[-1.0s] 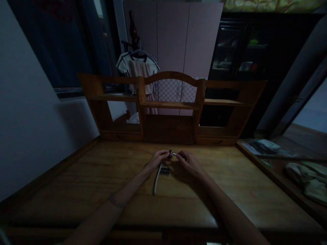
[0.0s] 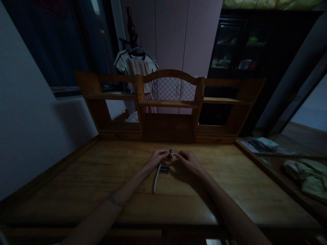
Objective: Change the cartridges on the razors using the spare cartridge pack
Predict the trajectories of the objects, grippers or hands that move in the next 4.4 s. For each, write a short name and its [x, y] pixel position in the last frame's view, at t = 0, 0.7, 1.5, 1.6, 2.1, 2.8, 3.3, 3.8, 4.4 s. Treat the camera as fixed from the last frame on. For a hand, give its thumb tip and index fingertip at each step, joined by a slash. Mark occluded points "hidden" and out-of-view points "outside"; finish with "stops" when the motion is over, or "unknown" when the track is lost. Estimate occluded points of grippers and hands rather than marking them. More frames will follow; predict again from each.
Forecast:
black and silver razor handle: [179, 154] [179, 155] [186, 148] [186, 147] [185, 147] [184, 150] [188, 148] [189, 149] [188, 146]
small dark razor cartridge: [171, 153] [172, 153] [171, 152] [171, 154] hidden hidden [165, 164] stops
white toothbrush: [156, 177] [156, 177] [156, 177] [156, 177] [156, 177] [156, 177] [156, 177] [152, 163] [159, 144]
left hand: [170, 152]/[172, 154] [170, 153]/[173, 154] [170, 153]/[169, 153] [171, 156]/[169, 155] [167, 160]/[167, 160] [166, 163]/[166, 159] unknown
right hand: [178, 155]/[178, 160] [178, 154]/[181, 162] [186, 146]/[186, 154] [186, 146]/[185, 154] [186, 146]/[185, 154] [184, 148]/[183, 156] [187, 148]/[186, 151] [186, 149]/[186, 152] [187, 150]/[186, 148]

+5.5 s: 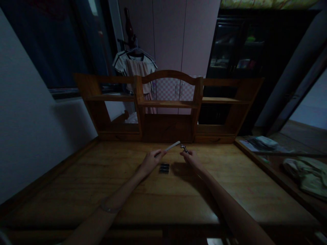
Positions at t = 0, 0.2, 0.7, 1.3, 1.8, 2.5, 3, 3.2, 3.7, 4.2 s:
black and silver razor handle: [186, 151] [186, 151] [186, 151] [185, 154] [186, 160] [187, 160] [186, 162] [186, 161] [195, 155] [188, 157]
right hand: [181, 153]/[186, 157] [181, 152]/[186, 158] [182, 152]/[186, 157] [181, 155]/[185, 159] [181, 158]/[184, 165] [182, 157]/[186, 164] [181, 160]/[184, 165] [181, 160]/[180, 165] [189, 151]/[188, 154] [183, 155]/[181, 160]

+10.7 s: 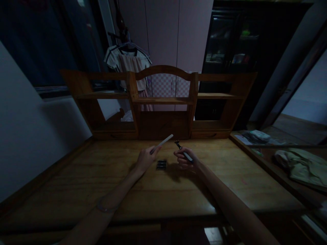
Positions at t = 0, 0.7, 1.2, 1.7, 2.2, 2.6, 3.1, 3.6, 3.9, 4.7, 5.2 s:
black and silver razor handle: [184, 153] [185, 153] [184, 152] [184, 153] [182, 154] [182, 154] [182, 154] [183, 153] [182, 148] stops
right hand: [179, 152]/[183, 156] [180, 151]/[183, 155] [179, 152]/[182, 155] [179, 152]/[182, 155] [177, 153]/[181, 156] [178, 154]/[180, 156] [177, 153]/[180, 157] [178, 153]/[180, 156] [177, 148]/[182, 154] [176, 150]/[179, 157] [179, 147]/[179, 147]

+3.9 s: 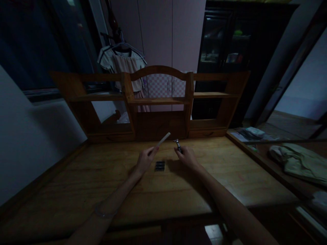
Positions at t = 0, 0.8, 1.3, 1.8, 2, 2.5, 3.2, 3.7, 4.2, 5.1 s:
right hand: [175, 149]/[180, 154] [174, 150]/[177, 157] [177, 147]/[177, 147] stops

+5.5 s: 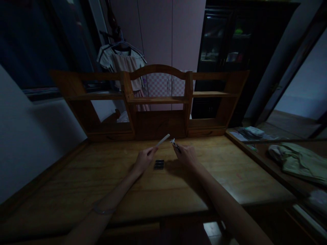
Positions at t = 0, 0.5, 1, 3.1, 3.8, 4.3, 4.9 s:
black and silver razor handle: [177, 147] [175, 147] [176, 146] [174, 143] [175, 144] [174, 145] [175, 140]
right hand: [175, 148]/[176, 149] [176, 148]/[178, 149] [173, 148]/[179, 149] [174, 143]/[176, 146] [175, 144]/[176, 147] [174, 146]/[174, 147] [178, 140]/[176, 146]

